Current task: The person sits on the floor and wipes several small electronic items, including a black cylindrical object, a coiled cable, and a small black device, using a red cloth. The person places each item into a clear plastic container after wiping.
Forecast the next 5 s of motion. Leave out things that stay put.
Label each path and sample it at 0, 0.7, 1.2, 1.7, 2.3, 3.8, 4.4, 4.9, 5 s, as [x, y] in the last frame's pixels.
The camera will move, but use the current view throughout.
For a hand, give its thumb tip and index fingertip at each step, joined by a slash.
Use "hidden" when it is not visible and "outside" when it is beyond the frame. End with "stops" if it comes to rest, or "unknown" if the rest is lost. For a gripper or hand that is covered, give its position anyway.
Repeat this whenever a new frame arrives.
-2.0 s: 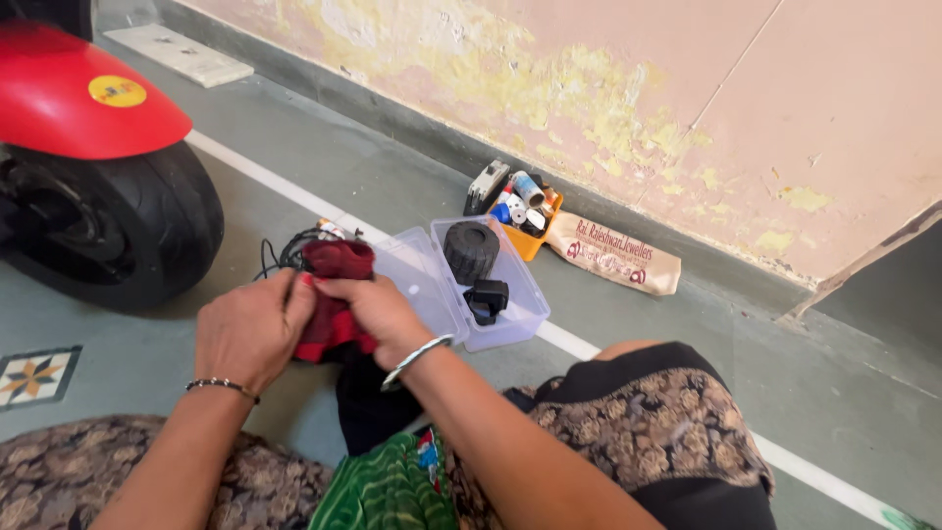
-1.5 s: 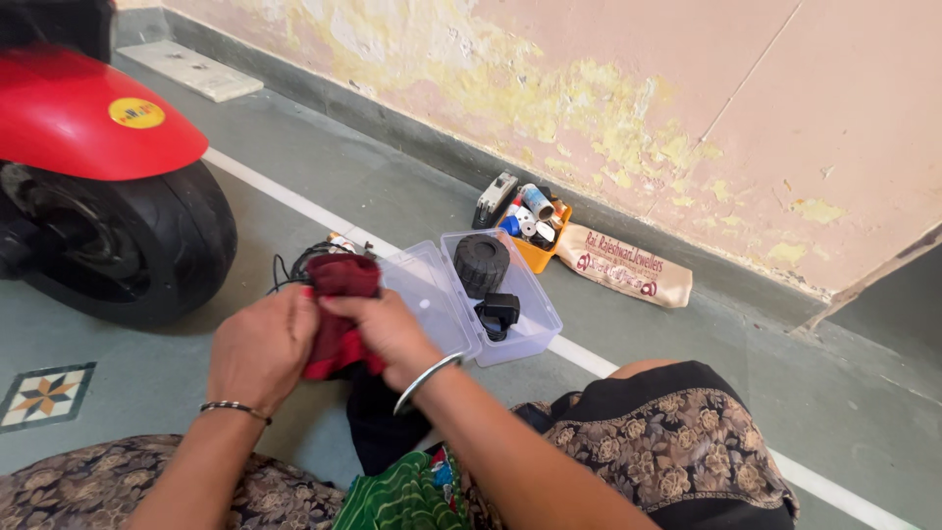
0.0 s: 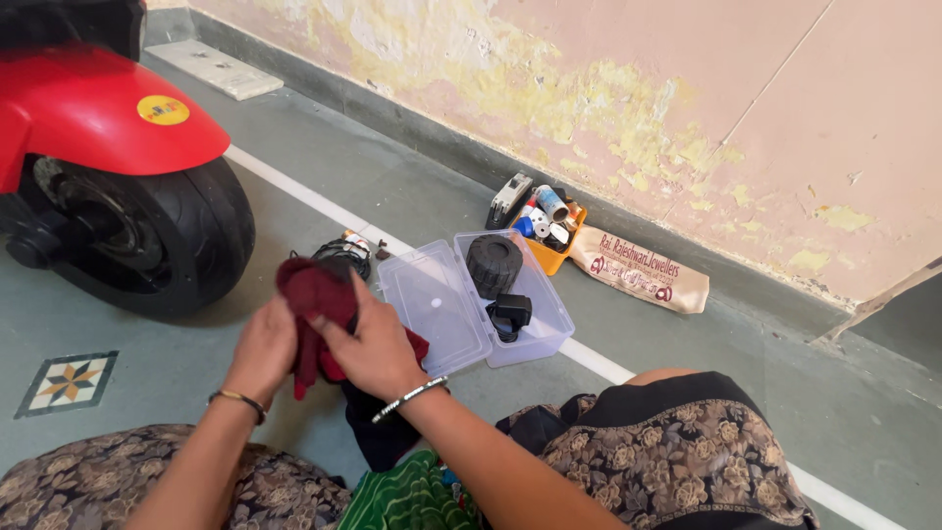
red and black cloth: [318, 309] [353, 303] [322, 292] [293, 300] [359, 338] stops
small shiny metal cylinder: hidden [315, 277] hidden hidden [327, 328] [321, 322] stops
left hand: [285, 293]/[302, 296] [305, 292]/[319, 290] [307, 311]/[310, 301] [266, 306]/[298, 310] [342, 327]/[331, 305] [333, 336]/[328, 305] [329, 334]/[314, 293] [326, 339]/[312, 293] [305, 314]/[306, 309]
right hand: [313, 316]/[326, 273] [340, 287]/[335, 273] [313, 287]/[361, 273] [279, 325]/[312, 300] [339, 289]/[346, 312] [355, 297]/[360, 314] [360, 291]/[351, 306] [361, 289]/[348, 305] [352, 294]/[349, 310]

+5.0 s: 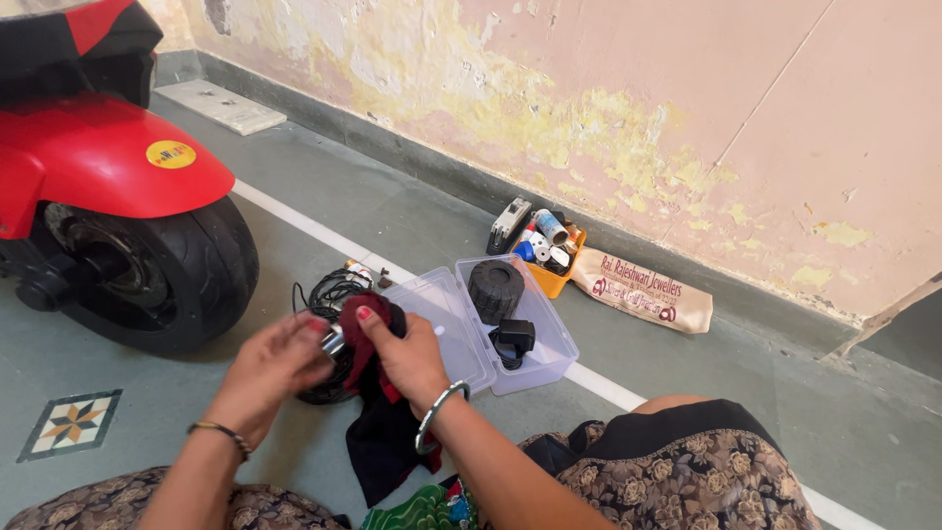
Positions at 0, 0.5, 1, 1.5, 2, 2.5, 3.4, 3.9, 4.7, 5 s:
red and black cloth: [374, 365] [369, 368] [374, 367] [370, 374] [363, 326] [369, 374] [366, 356] [380, 364] stops
small shiny metal cylinder: [333, 340] [322, 344] [329, 341] [335, 363] [309, 328] [349, 318] [337, 330] [353, 337] [346, 349] [342, 340]
left hand: [319, 335]/[319, 330] [341, 361]/[337, 334] [314, 334]/[331, 345] [317, 342]/[331, 367] [303, 338]/[313, 332] [344, 346]/[332, 320] [329, 336]/[338, 325] [351, 357]/[337, 319] [331, 332]/[337, 342] [350, 350]/[338, 313]
right hand: [365, 315]/[362, 331] [349, 323]/[355, 337] [362, 317]/[356, 329] [357, 324]/[364, 346] [355, 303]/[369, 304] [374, 314]/[370, 354] [355, 314]/[357, 321] [372, 308]/[367, 319] [360, 317]/[367, 328] [363, 317]/[361, 325]

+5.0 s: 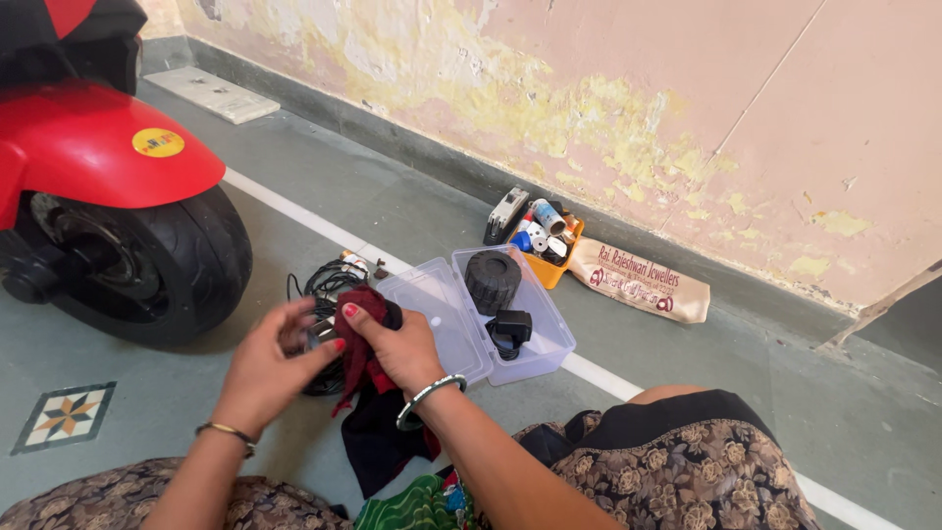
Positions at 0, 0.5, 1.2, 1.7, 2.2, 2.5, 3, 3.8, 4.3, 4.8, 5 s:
red and black cloth: [365, 358] [419, 338] [521, 351] [522, 370] [543, 388] [542, 390] [526, 381] [523, 321] [443, 307] [439, 323] [437, 321]
small shiny metal cylinder: [324, 336] [357, 311] [488, 308] [491, 305] [488, 314] [483, 291] stops
clear plastic container with hinged lid: [506, 317] [506, 317] [506, 317] [506, 317] [506, 317] [506, 317] [515, 289] [510, 276] stops
left hand: [338, 344]/[325, 307] [366, 325]/[356, 295] [498, 312]/[492, 292] [500, 315]/[487, 281] [484, 339]/[480, 291] [518, 364]/[492, 286] [506, 347]/[487, 287] [403, 308]/[388, 280] [365, 288]/[373, 276] [380, 285]/[390, 272] [373, 289]/[381, 285]
right hand: [351, 311]/[350, 319] [402, 293]/[415, 305] [523, 317]/[551, 304] [518, 333]/[541, 318] [552, 366]/[565, 353] [560, 382]/[563, 360] [543, 355]/[545, 329] [503, 303]/[520, 267] [435, 295]/[450, 278] [433, 303]/[449, 289] [430, 305]/[449, 290]

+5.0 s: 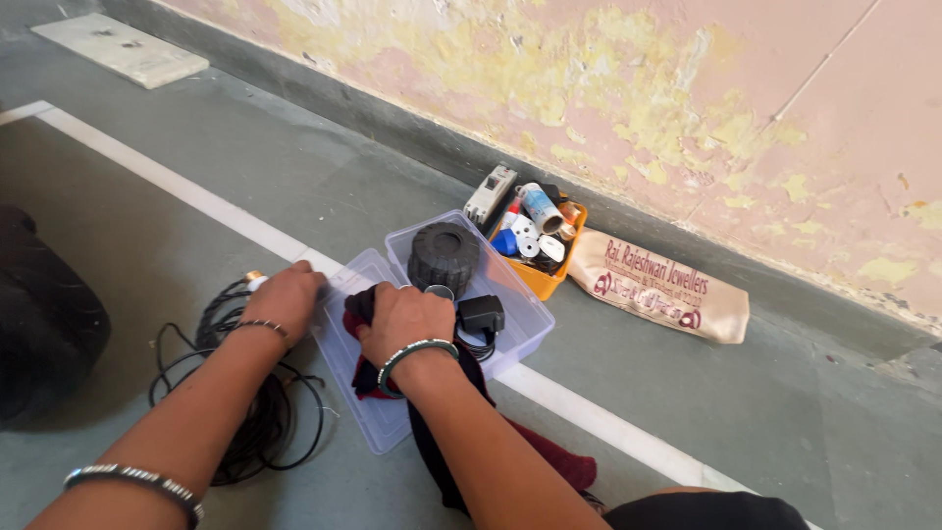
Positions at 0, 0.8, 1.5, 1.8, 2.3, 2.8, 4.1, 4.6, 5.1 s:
red and black cloth: [371, 353] [360, 365] [259, 400] [309, 348] [272, 369] [210, 387] [287, 349] [273, 354] [220, 374]
small black device: [301, 280] [282, 279] [260, 362] [248, 404] [274, 402] hidden hidden hidden hidden
left hand: [305, 298]/[317, 291] [271, 272]/[270, 275] [228, 382]/[259, 379] [211, 374]/[253, 362] [262, 368]/[277, 361] [193, 365]/[241, 337] [217, 349]/[234, 341] [276, 368]/[286, 356] [184, 354]/[249, 338]
right hand: [360, 333]/[389, 308] [341, 345]/[371, 317] [223, 408]/[287, 366] [267, 339]/[324, 323] [247, 369]/[307, 346] [179, 401]/[245, 357] [252, 336]/[310, 312] [264, 357]/[310, 334] [205, 393]/[260, 340]

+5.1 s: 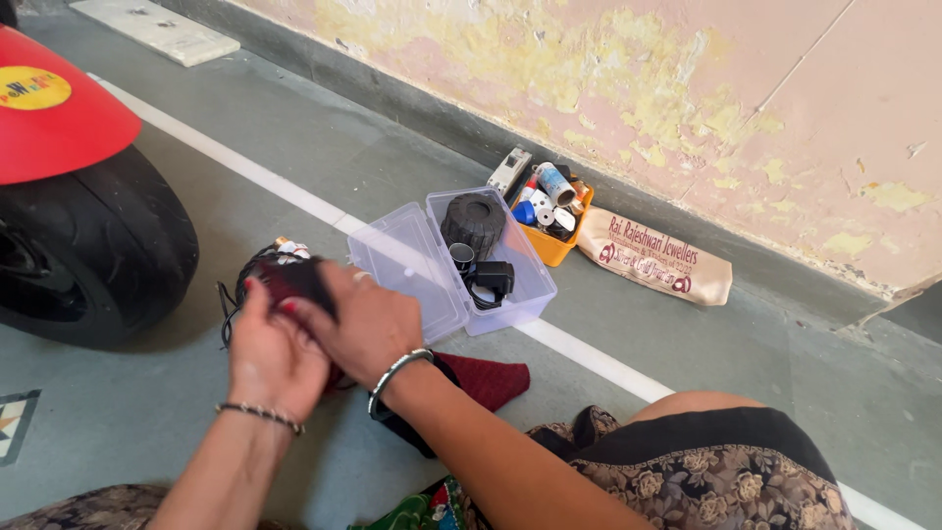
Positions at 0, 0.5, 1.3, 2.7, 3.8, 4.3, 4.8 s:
red and black cloth: [297, 291] [317, 296] [343, 343] [286, 342] [287, 333] [338, 330] [290, 350]
small black device: hidden hidden hidden hidden [256, 384] [311, 368] [280, 362]
left hand: [258, 280]/[309, 272] [273, 278]/[300, 274] [334, 339]/[346, 324] [237, 315]/[268, 312] [220, 343]/[252, 335] [294, 319]/[321, 329] [242, 308]/[281, 310]
right hand: [290, 303]/[326, 269] [305, 267]/[340, 266] [333, 344]/[385, 328] [265, 354]/[312, 319] [261, 355]/[302, 329] [315, 327]/[360, 323] [272, 356]/[315, 325]

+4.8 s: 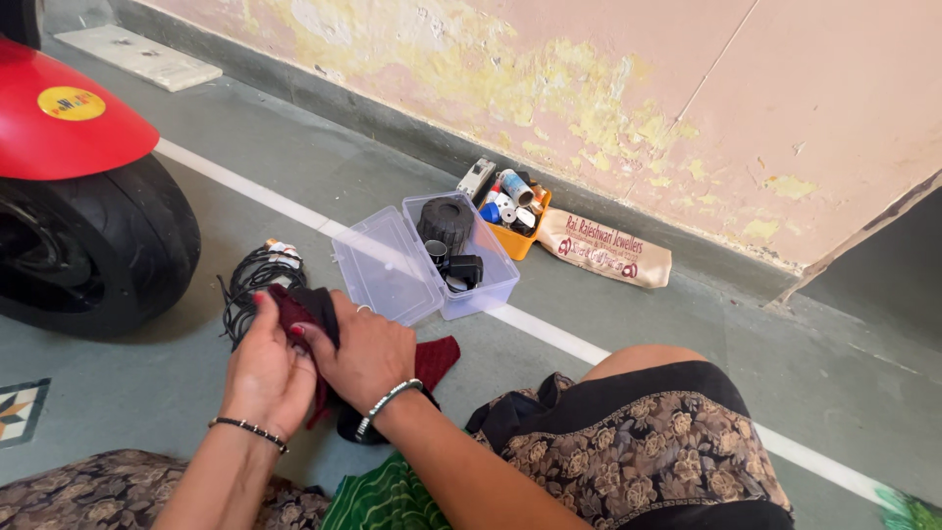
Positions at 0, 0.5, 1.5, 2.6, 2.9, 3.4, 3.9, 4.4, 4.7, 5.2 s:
red and black cloth: [309, 324] [310, 309] [315, 322] [362, 298] [371, 300] [462, 343] [479, 375] [463, 286] [419, 251] [412, 252]
small black device: [293, 345] [264, 340] [306, 354] hidden hidden hidden hidden hidden hidden [333, 289]
left hand: [261, 296]/[294, 297] [252, 312]/[264, 288] [253, 318]/[308, 325] [314, 259]/[347, 260] [331, 260]/[359, 263] [419, 270]/[446, 272] [436, 295]/[465, 306] [421, 227]/[451, 217] [385, 200]/[416, 194] [309, 247]/[344, 256]
right hand: [296, 327]/[328, 304] [291, 317]/[321, 291] [305, 327]/[340, 310] [362, 319]/[364, 281] [372, 327]/[357, 279] [472, 361]/[472, 284] [515, 403]/[506, 318] [507, 233]/[464, 239] [429, 248]/[422, 194] [401, 251]/[417, 221]

